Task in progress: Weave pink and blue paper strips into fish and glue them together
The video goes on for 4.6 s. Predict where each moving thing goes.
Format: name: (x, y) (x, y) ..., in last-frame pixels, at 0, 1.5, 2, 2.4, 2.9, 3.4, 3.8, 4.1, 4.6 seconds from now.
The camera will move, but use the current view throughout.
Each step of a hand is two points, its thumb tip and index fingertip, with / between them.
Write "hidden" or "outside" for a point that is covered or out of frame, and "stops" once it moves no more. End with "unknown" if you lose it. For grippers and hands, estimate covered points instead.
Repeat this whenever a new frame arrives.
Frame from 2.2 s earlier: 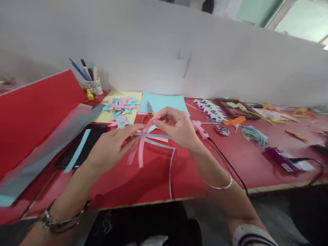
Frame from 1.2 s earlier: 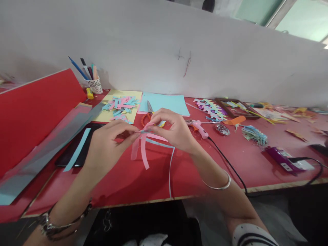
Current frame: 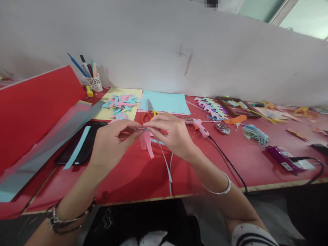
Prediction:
woven bunch of pink and blue paper strips: (146, 135) (112, 121) (121, 128) (123, 127) (126, 123) (127, 125) (129, 128) stops
folded pink paper strip: (157, 135) (157, 135) (153, 132) (162, 124) (156, 93) (164, 86) (169, 87) (170, 86) (175, 86)
left hand: (142, 130)/(142, 130) (102, 117)/(103, 119) (112, 123)/(111, 125) (118, 121)/(116, 123) (118, 116)/(119, 117) (120, 120)/(121, 121) (122, 122)/(123, 123) (123, 122)/(124, 124) (125, 122)/(124, 125)
right hand: (147, 127)/(140, 129) (155, 137)/(153, 131) (166, 137)/(161, 135) (170, 122)/(167, 119) (173, 97)/(175, 97) (179, 95)/(179, 92) (180, 95)/(179, 93) (179, 95)/(178, 93) (186, 92)/(185, 88)

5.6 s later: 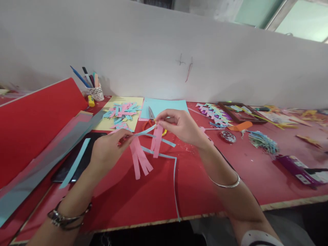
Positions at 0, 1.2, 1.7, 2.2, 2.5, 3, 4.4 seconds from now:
woven bunch of pink and blue paper strips: (135, 144) (141, 146) stops
folded pink paper strip: (157, 137) (148, 143) (149, 147) (152, 149) (152, 149) (149, 153) (147, 161)
left hand: (130, 136)/(130, 137) (140, 136)/(135, 140) (138, 134)/(136, 139) (139, 135)/(138, 139) (138, 135)/(138, 140) (140, 138)/(139, 143) (148, 146)/(128, 155)
right hand: (159, 123)/(156, 124) (148, 133)/(146, 136) (144, 132)/(142, 137) (144, 131)/(142, 136) (143, 131)/(140, 135) (147, 136)/(145, 142) (145, 135)/(147, 140)

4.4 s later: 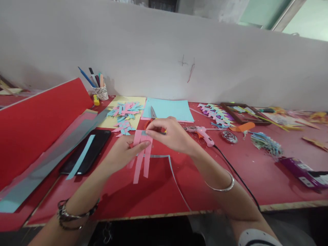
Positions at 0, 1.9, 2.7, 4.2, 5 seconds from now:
woven bunch of pink and blue paper strips: (142, 142) (160, 177) (152, 173) stops
left hand: (149, 142)/(130, 150) (136, 168)/(142, 163) (139, 188)/(146, 178) (140, 194)/(147, 185) (142, 192)/(147, 181)
right hand: (146, 131)/(148, 137) (149, 165)/(155, 171) (152, 167)/(151, 154) (156, 181)/(153, 173) (153, 181)/(150, 181)

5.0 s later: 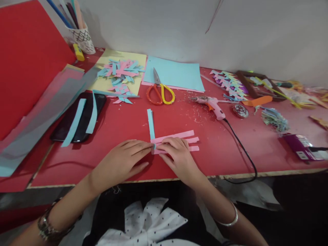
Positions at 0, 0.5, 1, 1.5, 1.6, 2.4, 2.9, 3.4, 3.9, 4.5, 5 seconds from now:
left hand: (149, 160)/(153, 151) (144, 158)/(156, 153) (159, 155)/(155, 152) (155, 146)/(153, 154) (154, 145)/(152, 155) (157, 147)/(154, 152) (159, 149)/(157, 143) (156, 144)/(148, 151) (152, 142)/(151, 145) (154, 140)/(150, 145) (155, 141)/(151, 145)
right hand: (160, 151)/(156, 151) (172, 155)/(170, 146) (178, 146)/(174, 150) (184, 136)/(180, 131) (185, 139)/(184, 132) (184, 140)/(178, 132) (165, 145)/(166, 132) (168, 149)/(152, 141) (181, 137)/(176, 128) (182, 136)/(181, 132) (164, 152)/(168, 126)

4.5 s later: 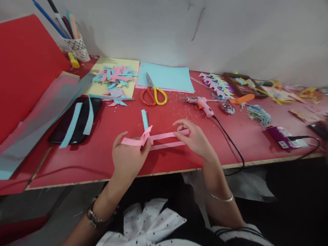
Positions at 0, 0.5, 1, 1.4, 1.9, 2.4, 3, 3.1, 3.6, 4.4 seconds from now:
long folded blue paper strip: (90, 101) (90, 101) (90, 101) (90, 101) (90, 101) (89, 101) (144, 109) (151, 116) (167, 146) (163, 151)
right hand: (174, 133)/(173, 129) (158, 147)/(161, 124) (153, 151)/(150, 125) (154, 143)/(147, 131) (156, 146)/(150, 132) (123, 99)/(120, 100) (164, 98)/(157, 98) (180, 113)/(171, 111) (162, 149)/(156, 133) (163, 153)/(156, 155)

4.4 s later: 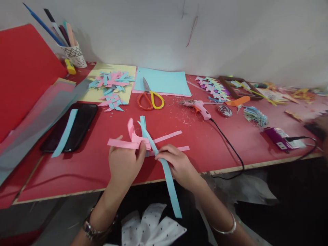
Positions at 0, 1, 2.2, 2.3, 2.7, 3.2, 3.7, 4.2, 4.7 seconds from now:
woven bunch of pink and blue paper strips: (145, 143) (149, 144) (148, 146) (148, 146) (148, 145) (157, 148) stops
long folded blue paper strip: (160, 157) (160, 154) (154, 165) (153, 166) (155, 167) stops
left hand: (144, 140)/(139, 149) (142, 142)/(142, 151) (142, 143)/(144, 144) (141, 143)/(145, 144) (146, 147)/(145, 153) (149, 149)/(149, 149) (153, 150)/(152, 149) (152, 150)/(148, 138) (152, 151)/(152, 146)
right hand: (161, 159)/(153, 161) (163, 157)/(157, 159) (155, 161)/(151, 164) (155, 162)/(151, 164) (156, 163)/(149, 163) (159, 163)/(153, 165) (181, 155)/(168, 151) (175, 147)/(171, 148) (182, 143)/(176, 145)

